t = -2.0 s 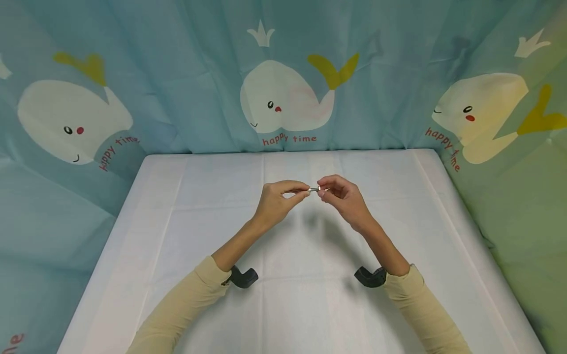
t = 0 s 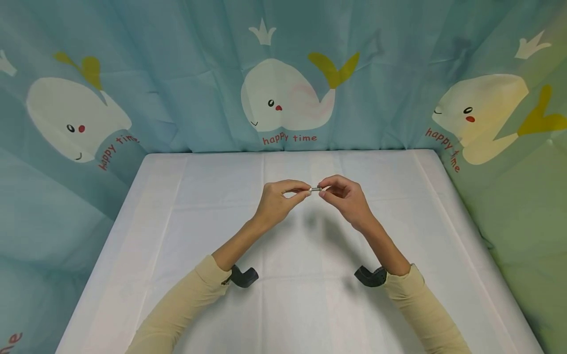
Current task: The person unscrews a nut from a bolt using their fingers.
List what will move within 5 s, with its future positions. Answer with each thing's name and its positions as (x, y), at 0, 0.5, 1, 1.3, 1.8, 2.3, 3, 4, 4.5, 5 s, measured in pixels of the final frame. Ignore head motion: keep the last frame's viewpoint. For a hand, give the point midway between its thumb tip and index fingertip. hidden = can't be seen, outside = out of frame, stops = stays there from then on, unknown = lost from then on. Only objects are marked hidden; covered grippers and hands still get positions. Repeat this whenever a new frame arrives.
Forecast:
small silver bolt: (315, 189) (314, 188) (315, 188) (315, 188) (314, 189) (312, 188) (304, 197) (296, 204) stops
small metal nut: (320, 189) (318, 189) (320, 188) (320, 188) (318, 189) (320, 188) (321, 198) (321, 206) stops
left hand: (310, 192) (310, 191) (310, 192) (310, 192) (310, 191) (307, 191) (301, 198) (293, 205) stops
right hand: (319, 190) (319, 188) (318, 190) (318, 189) (319, 189) (320, 190) (320, 200) (322, 208) stops

